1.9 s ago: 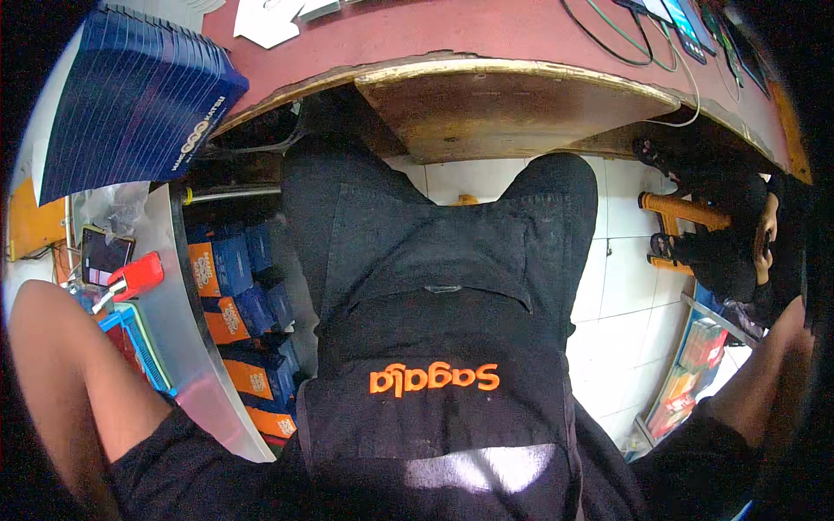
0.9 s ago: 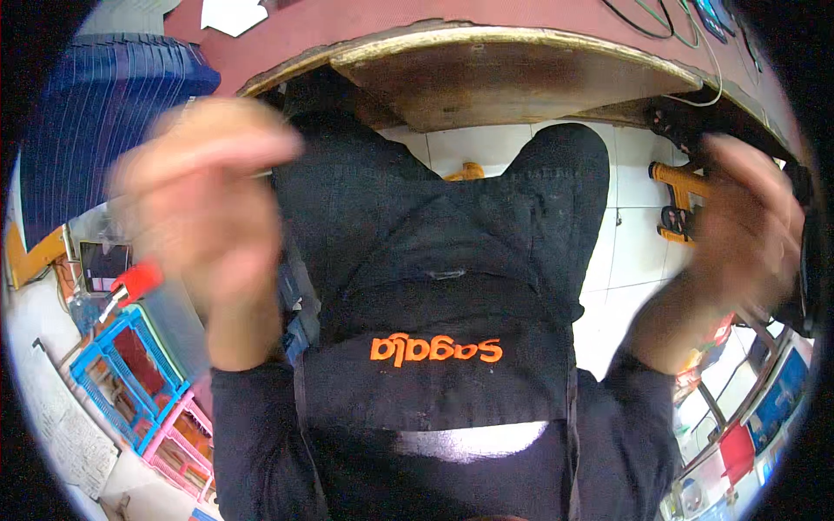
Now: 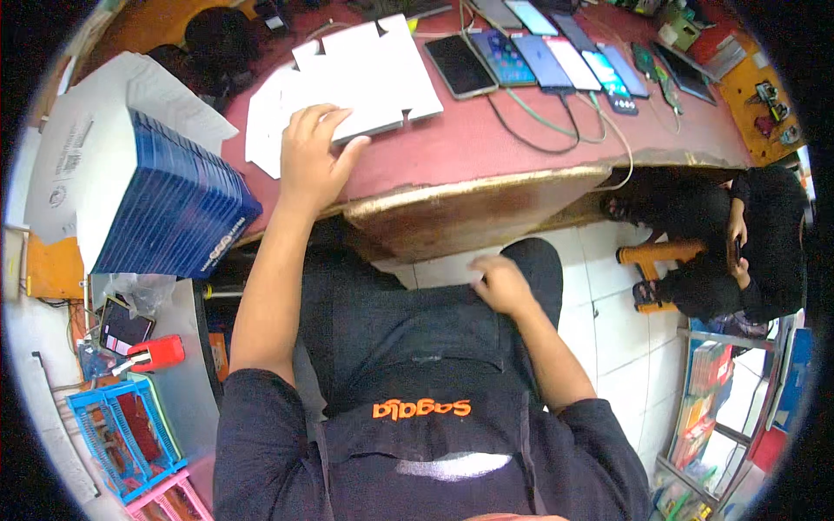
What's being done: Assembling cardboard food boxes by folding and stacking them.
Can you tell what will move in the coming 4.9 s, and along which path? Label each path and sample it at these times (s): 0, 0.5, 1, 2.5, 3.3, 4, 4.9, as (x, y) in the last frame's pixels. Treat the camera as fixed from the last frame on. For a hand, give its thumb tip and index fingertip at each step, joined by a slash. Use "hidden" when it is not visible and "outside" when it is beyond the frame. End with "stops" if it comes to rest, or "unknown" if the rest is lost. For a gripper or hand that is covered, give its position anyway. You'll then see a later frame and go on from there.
blue and white cardboard food box: (349, 85) (347, 81) (279, 55) (462, 334) (464, 298) (362, 325) (331, 321)
left hand: (358, 137)/(346, 110) (357, 115)/(349, 116) (290, 93)/(283, 93) (428, 337)/(431, 337) (428, 315)/(430, 324) (344, 318)/(368, 242) (228, 291)/(278, 227)
right hand: (478, 279)/(475, 265) (472, 278)/(471, 261) (471, 278)/(471, 261) (518, 314)/(520, 298) (479, 319)/(480, 304) (406, 411)/(400, 394) (422, 376)/(434, 327)

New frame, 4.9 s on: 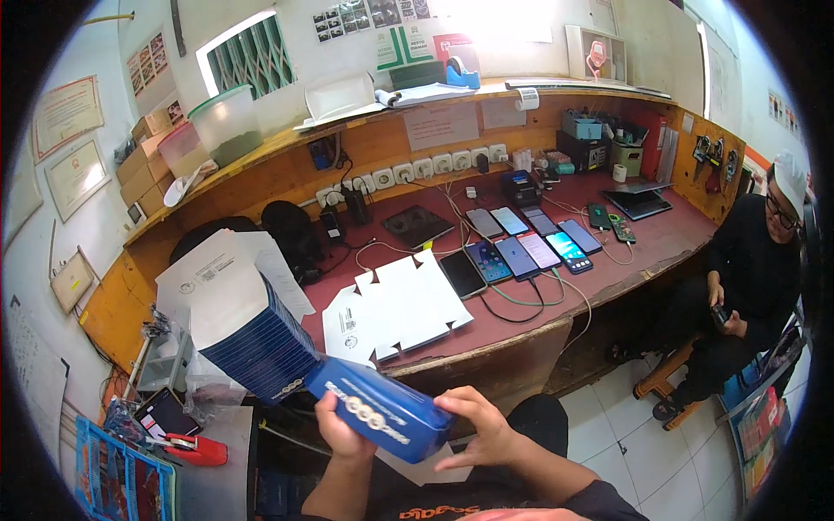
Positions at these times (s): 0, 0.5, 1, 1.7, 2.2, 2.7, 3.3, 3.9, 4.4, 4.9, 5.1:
blue and white cardboard food box: (380, 412) (409, 416) (407, 420) (398, 419) (420, 407) (438, 364) (402, 353) stops
left hand: (314, 395)/(352, 367) (412, 445)/(435, 410) (398, 421)/(407, 404) (409, 431)/(422, 408) (438, 436)/(434, 415) (405, 427)/(401, 410) (410, 396)/(377, 371) (413, 395)/(386, 378) (400, 380)/(377, 364) stops
right hand: (436, 460)/(438, 408) (451, 457)/(444, 415) (499, 429)/(462, 413) (454, 430)/(440, 417) (474, 434)/(450, 409) (478, 357)/(479, 336) (427, 398)/(426, 363) (423, 390)/(416, 360) (428, 404)/(414, 395) (419, 411)/(426, 402) (425, 402)/(429, 393)

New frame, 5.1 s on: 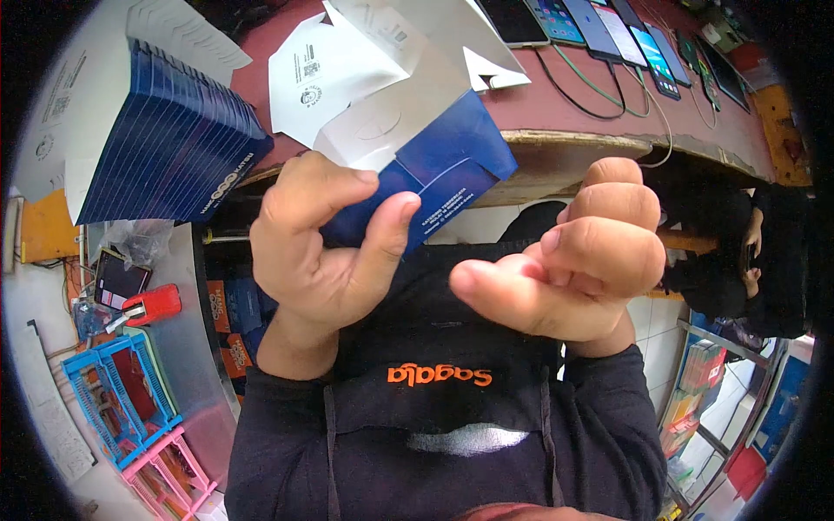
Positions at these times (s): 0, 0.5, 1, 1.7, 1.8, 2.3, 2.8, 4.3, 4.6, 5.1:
blue and white cardboard food box: (404, 137) (405, 39) (132, 43) (56, 150) (50, 159) (61, 140) (71, 127) (86, 116) (93, 125) (80, 119)
left hand: (412, 199)/(362, 182) (512, 201)/(542, 195) (75, 205)/(56, 198) (76, 186)/(52, 188) (95, 169)/(72, 168) (103, 161)/(88, 175) (108, 139)/(101, 161) (55, 173)/(64, 163) (65, 196)/(67, 160) (80, 237)/(65, 231)
right hand: (458, 268)/(483, 271) (561, 117)/(537, 60) unknown

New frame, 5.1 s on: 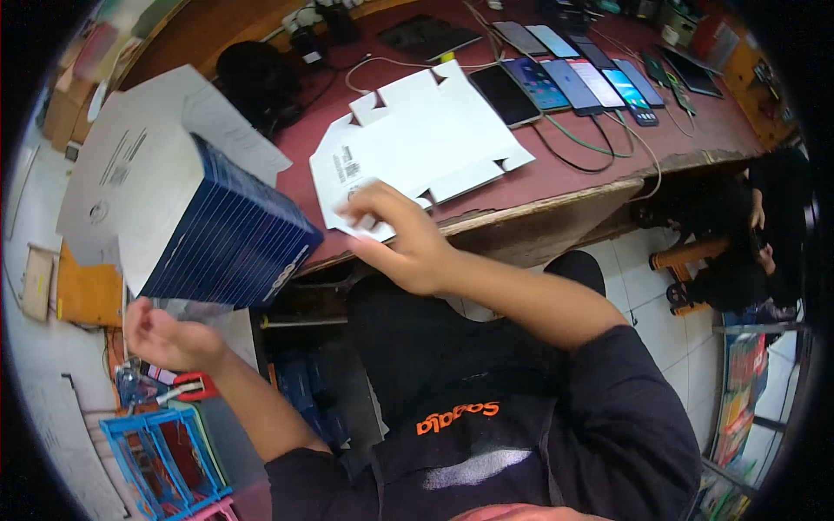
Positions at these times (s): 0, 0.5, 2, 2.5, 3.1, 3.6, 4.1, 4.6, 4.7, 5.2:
blue and white cardboard food box: (417, 143) (423, 141) (581, 270) (558, 349) (558, 271) (546, 271) (544, 295) (531, 308) (533, 310) (538, 297)
left hand: (156, 303)/(138, 295) (452, 195)/(448, 182) (545, 336)/(549, 331) (567, 357)/(565, 356) (549, 298)/(572, 258) (570, 305)/(585, 282) (553, 305)/(556, 283) (502, 268)/(534, 271) (513, 282)/(537, 277) (552, 309)/(571, 300)
right hand: (353, 243)/(345, 214) (559, 295)/(561, 288) (628, 356)/(656, 303) (589, 359)/(577, 342) (545, 387)/(559, 370) (563, 338)/(588, 309) (569, 371)/(622, 288) (591, 370)/(586, 351) (624, 365)/(607, 335) (578, 333)/(583, 306)

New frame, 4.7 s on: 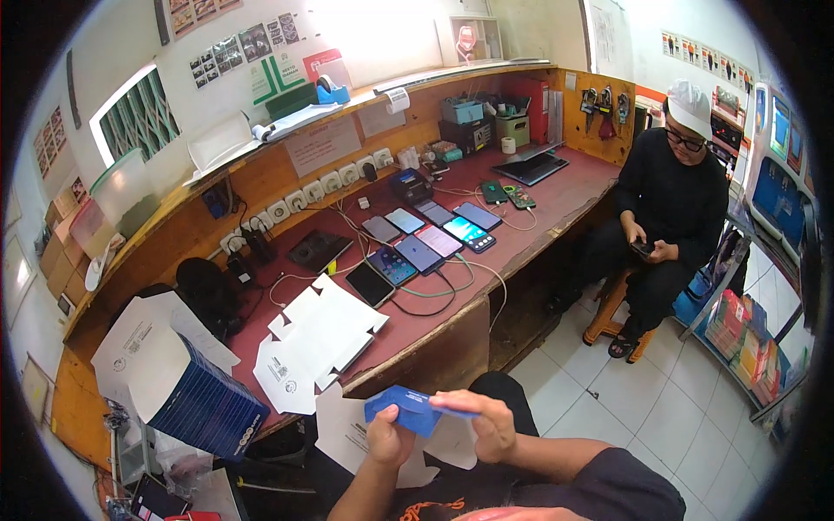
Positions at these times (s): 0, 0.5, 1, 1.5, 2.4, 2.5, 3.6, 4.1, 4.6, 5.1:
blue and white cardboard food box: (404, 417) (406, 407) (457, 417) (468, 388) (389, 326) (359, 312) (137, 370) (133, 375) (139, 363) (134, 358)
left hand: (388, 405)/(408, 397) (418, 412)/(438, 403) (464, 436)/(470, 449) (464, 438)/(459, 447) (448, 405)/(442, 411) (385, 411)/(381, 413) (140, 413)/(127, 389) (185, 398)/(171, 394) (184, 389)/(175, 387) (164, 355)/(169, 367)
right hand: (469, 421)/(439, 407) (439, 419)/(430, 399) (487, 404)/(468, 386) (501, 382)/(502, 367) (463, 379)/(450, 334) (412, 357)/(405, 313) (149, 327)/(148, 313) (194, 375)/(182, 371) (201, 383)/(196, 382) (198, 386)/(192, 384)

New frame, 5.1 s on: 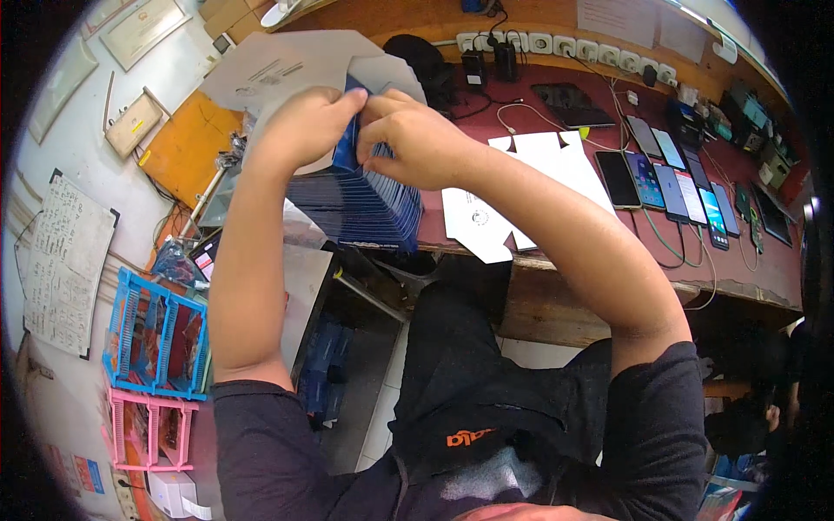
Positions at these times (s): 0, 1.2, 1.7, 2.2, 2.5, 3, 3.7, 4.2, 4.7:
blue and white cardboard food box: (306, 91) (311, 111) (332, 101) (352, 91) stops
blue and white cardboard food box: (528, 182) (528, 182) (528, 182) (528, 182) (535, 190) (529, 193) (502, 161) (638, 326) (607, 397)
left hand: (352, 106)/(347, 124) (250, 113)/(255, 114) (264, 143)/(263, 125) (430, 242)/(419, 221) (550, 235)/(550, 219) (536, 213)/(530, 215) (504, 198)/(494, 178) (575, 367)/(584, 351) (594, 395)/(606, 369)
right hand: (379, 163)/(371, 156) (373, 113)/(371, 92) (382, 91)/(387, 77) (586, 358)/(595, 345) (598, 398)/(606, 390) (593, 394)/(598, 389) (598, 385)/(603, 376) (666, 400)/(692, 373) (628, 395)/(640, 372)

